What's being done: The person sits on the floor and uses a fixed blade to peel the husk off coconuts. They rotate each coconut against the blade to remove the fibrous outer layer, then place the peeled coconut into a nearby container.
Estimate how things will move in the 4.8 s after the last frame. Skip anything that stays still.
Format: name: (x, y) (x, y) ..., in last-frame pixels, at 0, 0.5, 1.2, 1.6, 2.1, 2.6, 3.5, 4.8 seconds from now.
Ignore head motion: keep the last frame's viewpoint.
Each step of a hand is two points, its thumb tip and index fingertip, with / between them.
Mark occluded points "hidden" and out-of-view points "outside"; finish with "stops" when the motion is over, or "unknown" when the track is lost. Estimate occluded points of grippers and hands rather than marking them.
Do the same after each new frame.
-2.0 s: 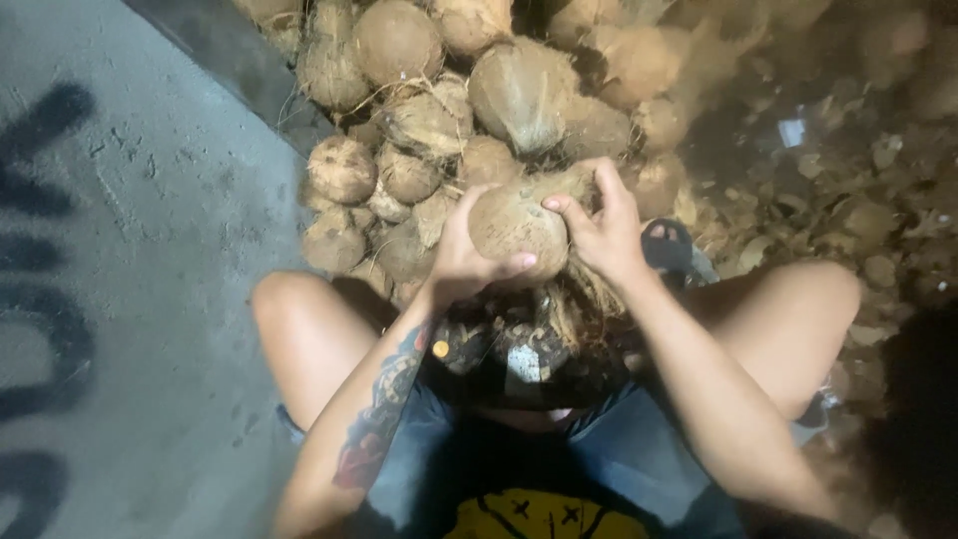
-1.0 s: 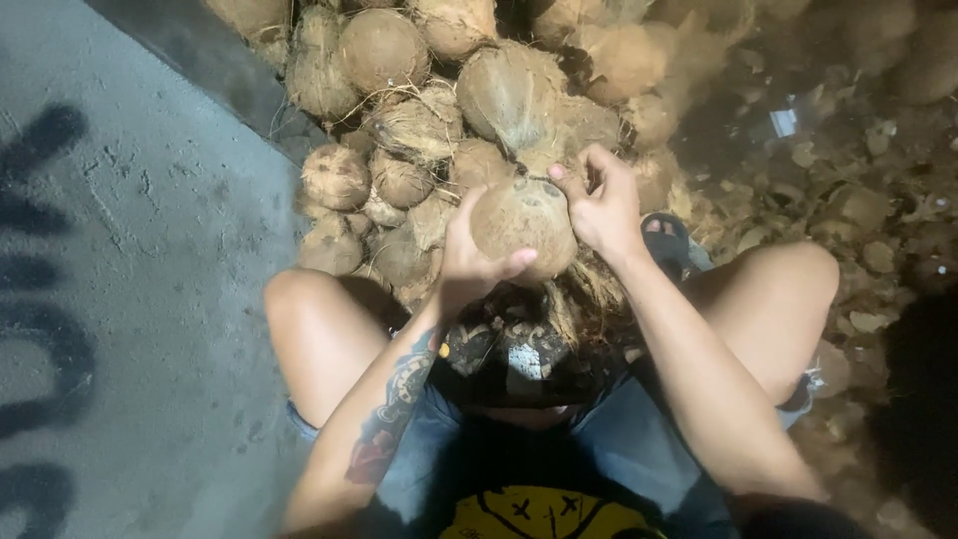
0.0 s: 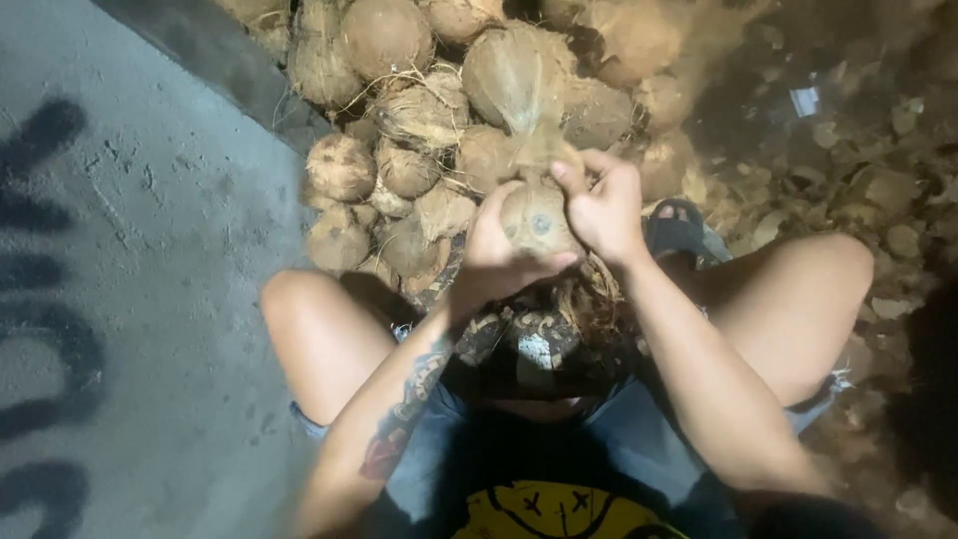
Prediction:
round brown coconut with three eyes: (536, 228) (525, 226) (545, 229) (544, 262) (545, 255) (544, 247) (462, 227) (509, 243)
tuft of fibrous coconut husk: (542, 150) (531, 152) (572, 140) (639, 141) (593, 155) (640, 85) hidden hidden
left hand: (577, 262)/(532, 193) (582, 257)/(552, 177) (573, 258)/(536, 183) (549, 302)/(563, 211) (571, 267)/(556, 220) (560, 283)/(550, 199) (447, 219)/(433, 176) (537, 281)/(512, 196)
right hand: (548, 165)/(549, 170) (533, 179)/(538, 153) (553, 175)/(569, 168) (608, 141)/(607, 182) (574, 164)/(567, 214) (589, 150)/(562, 193) (588, 286)/(605, 261) (559, 209)/(564, 206)

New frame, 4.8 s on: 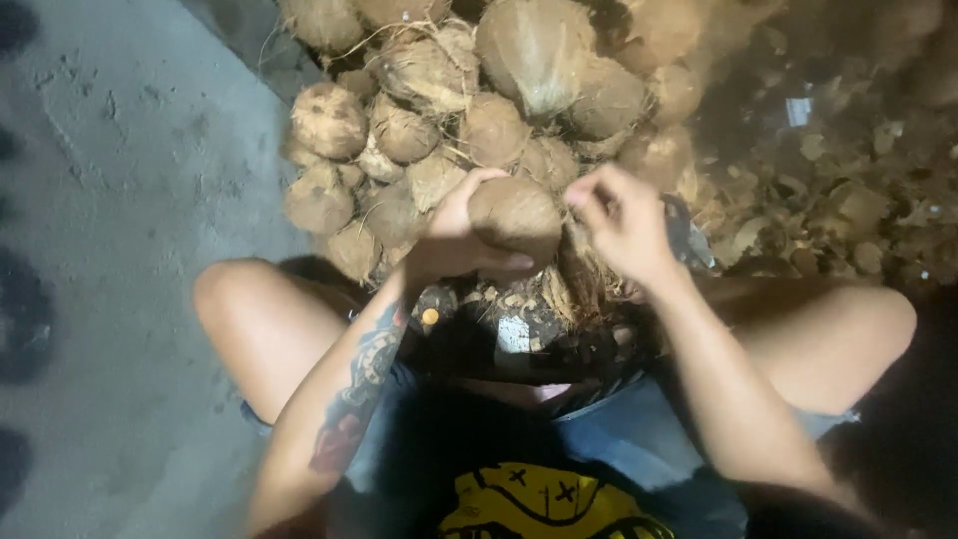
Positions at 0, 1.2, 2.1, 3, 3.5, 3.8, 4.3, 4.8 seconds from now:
round brown coconut with three eyes: (513, 225) (557, 192) (584, 188) (558, 198) (530, 176) (528, 179) (519, 169) (527, 182)
left hand: (540, 268)/(520, 174) (478, 150)/(480, 186) (493, 148)/(490, 128) (548, 172)/(547, 124) (501, 133)/(513, 145) (498, 140)/(505, 154) (473, 134)/(519, 148) (483, 147)/(513, 141)
right hand: (566, 193)/(572, 191) (609, 141)/(562, 150) (654, 132)/(588, 145) (622, 141)/(575, 148) (536, 205)/(554, 176) (577, 167)/(572, 178) (552, 183)/(558, 187) (612, 163)/(619, 147)

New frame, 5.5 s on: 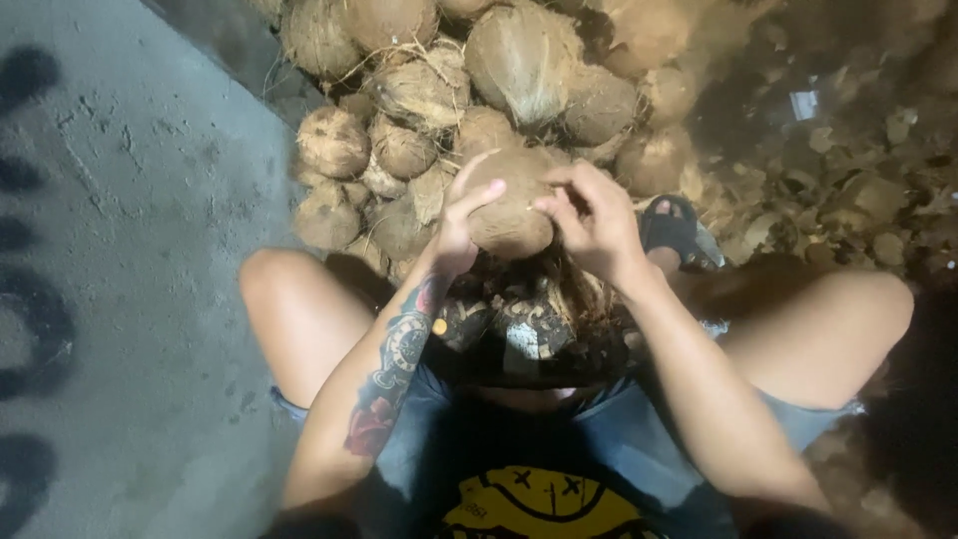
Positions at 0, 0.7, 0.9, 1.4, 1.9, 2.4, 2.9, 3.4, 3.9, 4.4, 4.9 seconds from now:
round brown coconut with three eyes: (512, 202) (504, 190) (501, 185) (484, 188) (481, 185) (485, 192) (492, 190) (494, 193) (492, 194) (499, 175) (484, 173)
left hand: (505, 184)/(498, 143) (473, 166)/(488, 145) (478, 153)/(480, 133) (440, 148)/(474, 139) (441, 149)/(453, 137) (440, 158)/(464, 161) (449, 155)/(473, 150) (455, 152)/(474, 144) (457, 160)/(478, 152) (446, 153)/(474, 146) (418, 151)/(454, 148)
right hand: (540, 191)/(548, 177) (576, 157)/(575, 160) (541, 174)/(544, 167) (570, 158)/(566, 149) (524, 206)/(522, 165) (585, 159)/(591, 165) (588, 154)/(583, 171) (520, 237)/(540, 252) (651, 171)/(662, 180) (527, 207)/(526, 237) (511, 238)/(524, 236)

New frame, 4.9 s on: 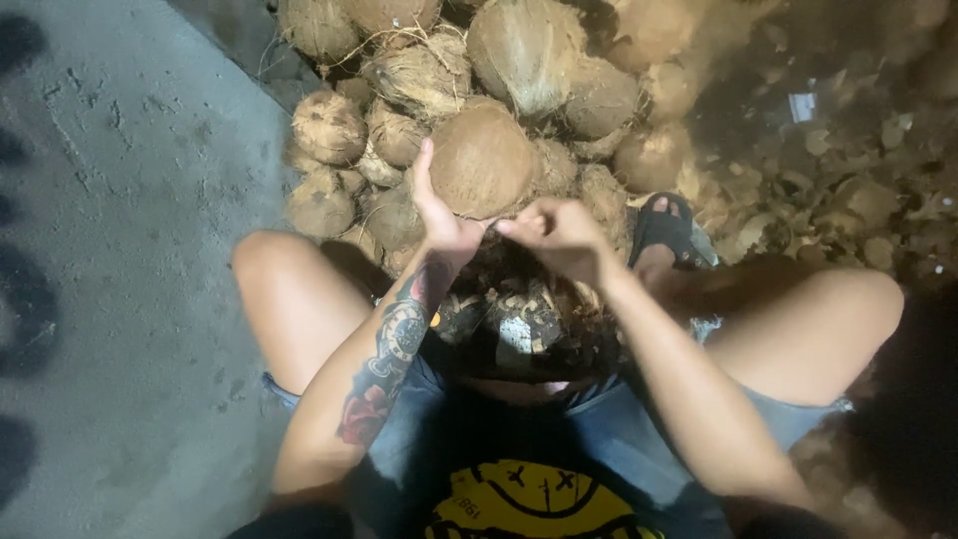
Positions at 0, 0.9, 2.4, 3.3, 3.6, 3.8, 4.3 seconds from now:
round brown coconut with three eyes: (482, 163) (482, 164) (516, 211) (572, 179) (587, 177) (584, 188) (616, 174)
left hand: (416, 138)/(452, 138) (424, 133)/(456, 137) (532, 203)/(518, 155) (522, 176)/(517, 171) (520, 174)/(518, 156) (529, 173)/(527, 156) (515, 165)/(512, 154)
right hand: (507, 230)/(520, 228) (572, 167)/(570, 172) (573, 169)/(570, 176) (626, 151)/(564, 153) (641, 147)/(564, 153) (645, 148)/(564, 148) (673, 140)/(579, 126)

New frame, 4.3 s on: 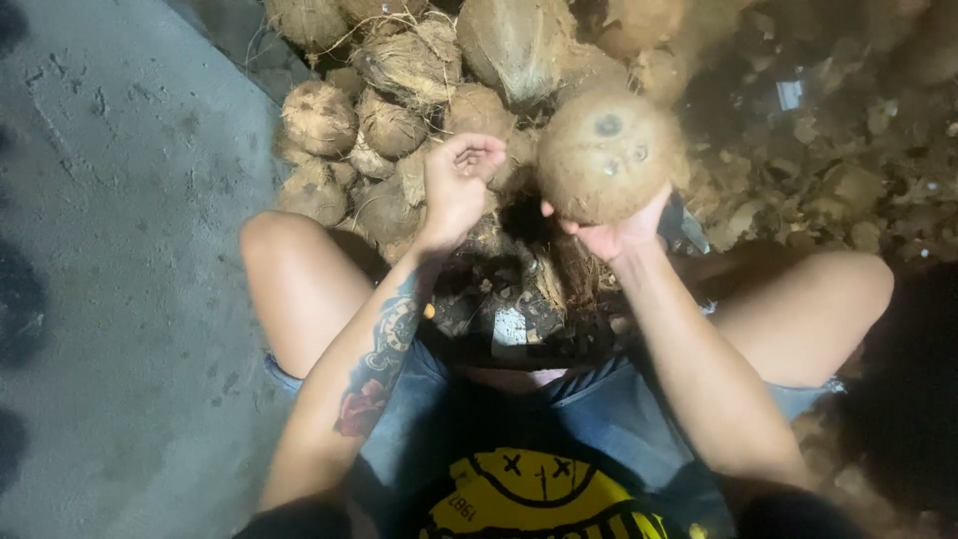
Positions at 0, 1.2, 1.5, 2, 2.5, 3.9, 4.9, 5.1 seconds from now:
round brown coconut with three eyes: (605, 156) (909, 226) (843, 271) (830, 296) (834, 293) hidden hidden hidden
left hand: (504, 151)/(501, 139) (841, 176)/(852, 176) (760, 234)/(758, 227) (759, 222)/(760, 215) (760, 215)/(763, 204) (290, 223)/(286, 204) (350, 333)/(299, 325) (343, 334)/(296, 323)
right hand: (661, 119)/(567, 109) (878, 218)/outside (798, 280)/(876, 253) (805, 299)/(846, 267) (796, 313)/(847, 288) (479, 214)/(490, 220) (351, 195)/(316, 177) (343, 198)/(305, 187)

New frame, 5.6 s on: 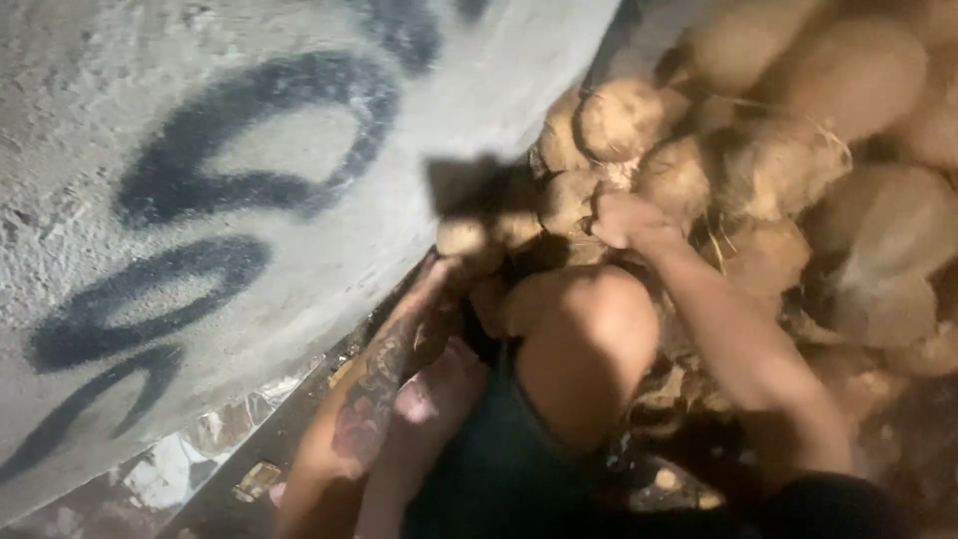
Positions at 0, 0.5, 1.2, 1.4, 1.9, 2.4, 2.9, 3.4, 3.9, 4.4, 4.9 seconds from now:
pale hairy coconut: (469, 247) (663, 128) (584, 296) (586, 292) hidden hidden hidden hidden (780, 527) (780, 527) hidden
oval brown fibrous coconut: hidden hidden hidden hidden hidden (441, 321) (438, 309) (505, 234) (951, 260) (795, 358) (772, 337)
left hand: (531, 201)/(505, 212) (606, 184)/(593, 101) (571, 262)/(582, 249) (607, 292)/(629, 290) (712, 202)/(695, 185) (455, 320)/(439, 287) (466, 339)/(445, 284) (526, 275)/(488, 194) (920, 286)/(853, 109) (787, 307)/(821, 258) (769, 352)/(794, 278)
right hand: (597, 224)/(607, 202) (735, 288)/(770, 252) (650, 362)/(651, 368) (651, 341)/(649, 348) (728, 210)/(719, 188) (528, 242)/(532, 244) (564, 249)/(552, 249) (596, 244)/(592, 239) (927, 342)/(906, 301) (853, 379)/(889, 353) (836, 335)/(845, 334)

